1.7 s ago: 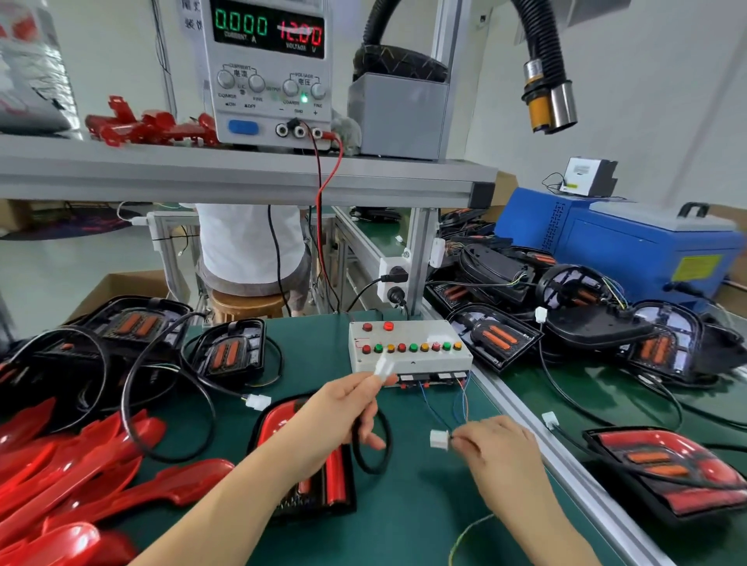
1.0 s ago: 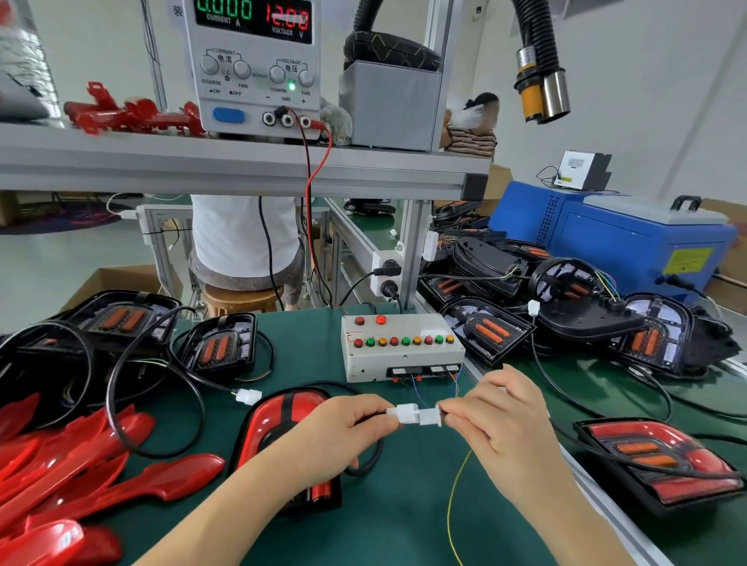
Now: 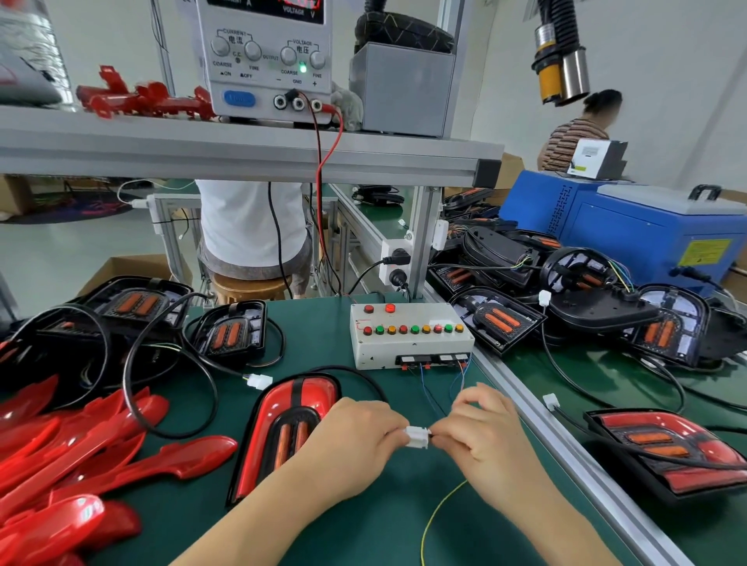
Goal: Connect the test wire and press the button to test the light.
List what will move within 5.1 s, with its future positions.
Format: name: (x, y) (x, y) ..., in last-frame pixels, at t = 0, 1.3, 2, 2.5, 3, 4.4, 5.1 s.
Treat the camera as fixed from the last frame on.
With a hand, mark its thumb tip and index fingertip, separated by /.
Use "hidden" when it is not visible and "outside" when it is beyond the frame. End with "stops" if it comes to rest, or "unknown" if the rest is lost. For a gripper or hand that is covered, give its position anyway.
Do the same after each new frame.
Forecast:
red and black tail light: (284, 441) (315, 462) (320, 461) stops
test wire with white connector: (421, 438) (454, 446) (454, 446) (454, 446) (454, 446) (454, 446) (471, 454)
left hand: (409, 423)/(400, 429) (300, 433)/(269, 408) (295, 429)/(277, 422) unknown
right hand: (433, 442)/(433, 442) (398, 350)/(368, 320) (434, 347)/(407, 317) (419, 347)/(390, 320) (469, 352)/(449, 319) (420, 346)/(388, 322) (398, 348)/(365, 321)

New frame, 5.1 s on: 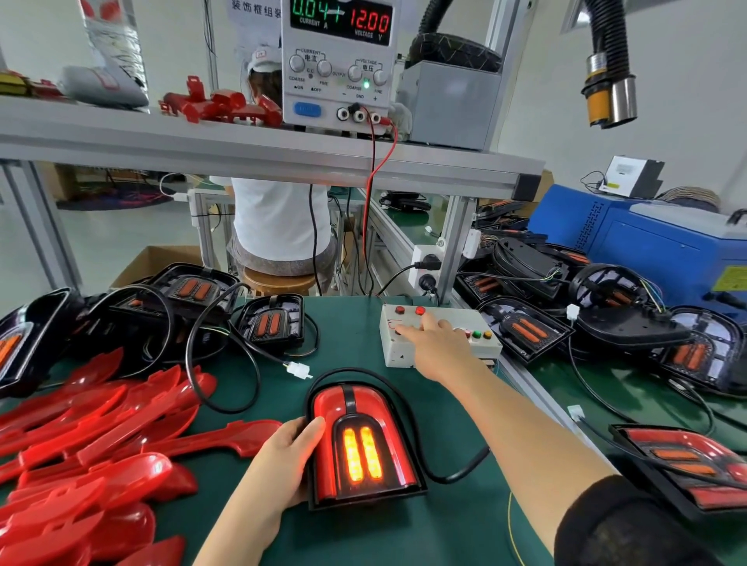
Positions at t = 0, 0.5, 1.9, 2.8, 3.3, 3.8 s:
red and black tail light: (362, 446) (377, 447) (310, 451) (345, 443) (370, 394) (415, 380)
test wire with white connector: (513, 441) (518, 447) (442, 399) (460, 424) stops
left hand: (320, 416)/(326, 420) (381, 400)/(362, 385) (431, 399)/(418, 426) (313, 423)/(300, 427) (329, 392)/(335, 382) (319, 351)/(397, 364)
right hand: (429, 349)/(397, 321) (498, 441)/(487, 431) (445, 402)/(430, 399) (377, 438)/(371, 435) (411, 413)/(383, 393) (444, 398)/(446, 363)

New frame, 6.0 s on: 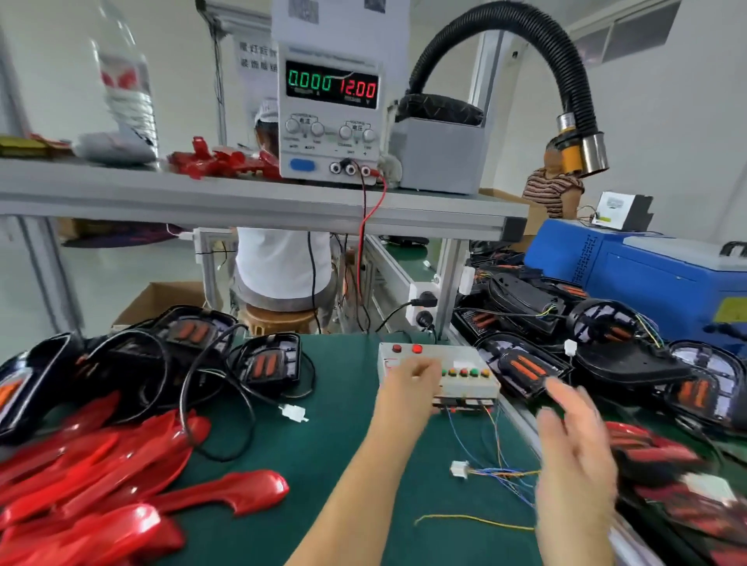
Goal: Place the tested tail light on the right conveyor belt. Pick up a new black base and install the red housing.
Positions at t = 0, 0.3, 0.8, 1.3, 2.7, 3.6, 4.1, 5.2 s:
black tail light base: (190, 333) (190, 333) (193, 334) (187, 329) (353, 521) (364, 519) (333, 475) (334, 475)
curved red housing piece: (216, 491) (216, 491) (216, 491) (216, 491) (233, 494) (356, 466) (350, 492) (350, 505)
left hand: (434, 363)/(444, 366) (208, 333)/(205, 324) (164, 320)/(145, 348) (139, 310)/(123, 311) (224, 489)/(221, 458) (351, 454)/(359, 426) (351, 483)/(359, 441) (327, 496)/(321, 469)
right hand: (541, 405)/(543, 379) (320, 451)/(313, 438) (307, 464)/(298, 450) (309, 464)/(300, 452) (397, 491)/(376, 504) (402, 475)/(348, 496) (390, 450)/(346, 476) (365, 490)/(360, 462)

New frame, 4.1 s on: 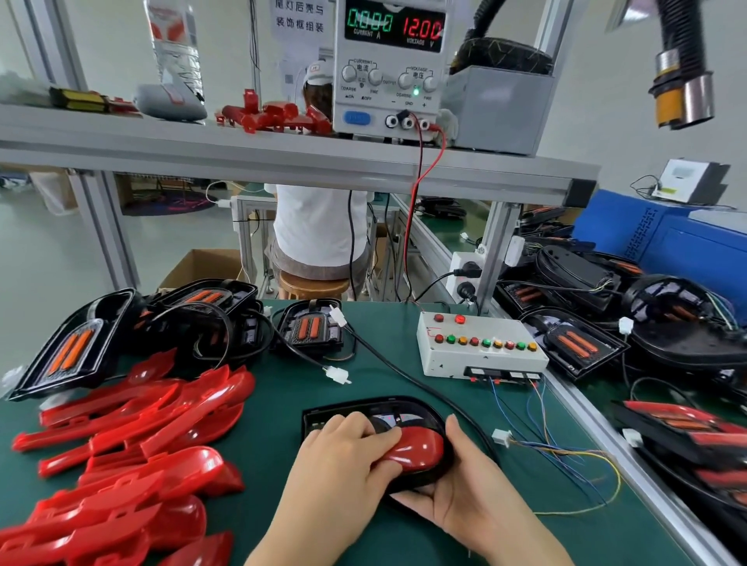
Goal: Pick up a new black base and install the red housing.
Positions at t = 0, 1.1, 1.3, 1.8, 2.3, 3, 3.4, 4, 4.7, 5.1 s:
black tail light base: (379, 434) (382, 433) (397, 427) (396, 432) (403, 431) (385, 460) (384, 469) stops
curved red housing piece: (406, 449) (404, 460) (412, 453) (415, 456) (423, 459) (397, 493) (399, 498) stops
curved red housing piece: (198, 412) (198, 412) (198, 412) (198, 412) (198, 412) (217, 405) (243, 365) (401, 415) (406, 418) (406, 421)
left hand: (404, 441)/(410, 402) (379, 452)/(373, 426) (367, 441)/(340, 419) (371, 464)/(368, 445) (363, 459)/(368, 431) (216, 393)/(206, 375) (248, 350)/(242, 341) (401, 414)/(403, 401) (401, 408)/(405, 384) (402, 410)/(409, 383)
right hand: (439, 414)/(394, 435) (418, 449)/(409, 423) (440, 438)/(427, 410) (441, 428)/(432, 400) (457, 416)/(432, 419) (438, 420)/(416, 431) (445, 416)/(416, 429) (449, 411)/(419, 428) (449, 410)/(418, 420) (437, 420)/(419, 420)

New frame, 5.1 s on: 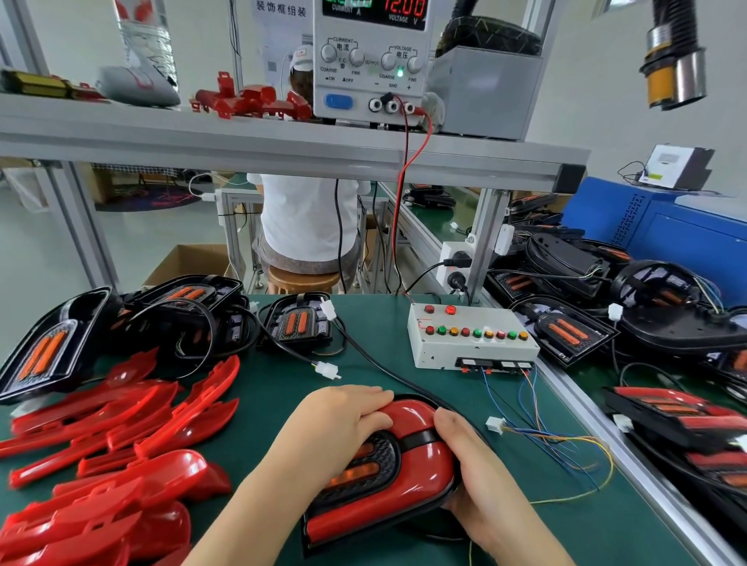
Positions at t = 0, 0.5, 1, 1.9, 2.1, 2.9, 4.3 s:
black tail light base: (379, 469) (374, 471) (371, 471) (379, 476) (384, 479) (409, 483) (363, 464)
curved red housing piece: (391, 499) (390, 501) (387, 503) (394, 508) (405, 511) (448, 507) (392, 476)
curved red housing piece: (397, 415) (380, 422) (378, 424) (363, 432) (370, 432) (400, 437) (338, 444)
left hand: (392, 405)/(399, 377) (365, 394)/(387, 378) (362, 391)/(388, 376) (362, 354)/(346, 430) (362, 388)/(343, 410) (426, 433)/(384, 450) (351, 347)/(329, 364)
right hand: (429, 414)/(411, 414) (426, 423)/(412, 420) (429, 412)/(403, 422) (424, 424)/(413, 424) (429, 417)/(411, 428) (490, 384)/(441, 401) (487, 407)/(481, 411)

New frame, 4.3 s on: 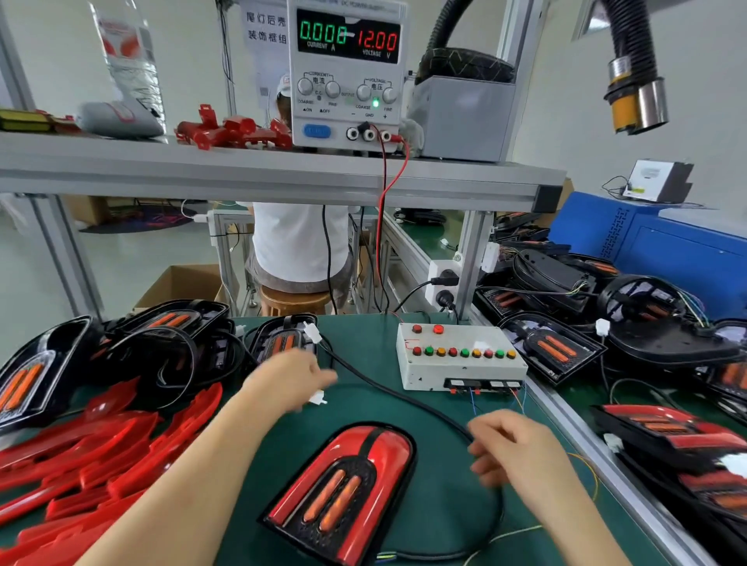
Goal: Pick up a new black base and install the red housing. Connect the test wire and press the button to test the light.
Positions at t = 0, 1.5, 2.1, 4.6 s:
test wire with white connector: hidden (425, 414) (416, 427) (430, 466)
black tail light base: (342, 492) (342, 492) (342, 492) (363, 472)
curved red housing piece: (373, 504) (373, 504) (373, 504) (401, 472)
left hand: (335, 372)/(313, 390) (400, 424)/(408, 411) (409, 436)/(414, 422) (319, 418)/(336, 437)
right hand: (473, 431)/(467, 436) (436, 414)/(431, 417) (428, 444)/(431, 435) (444, 373)/(416, 340)

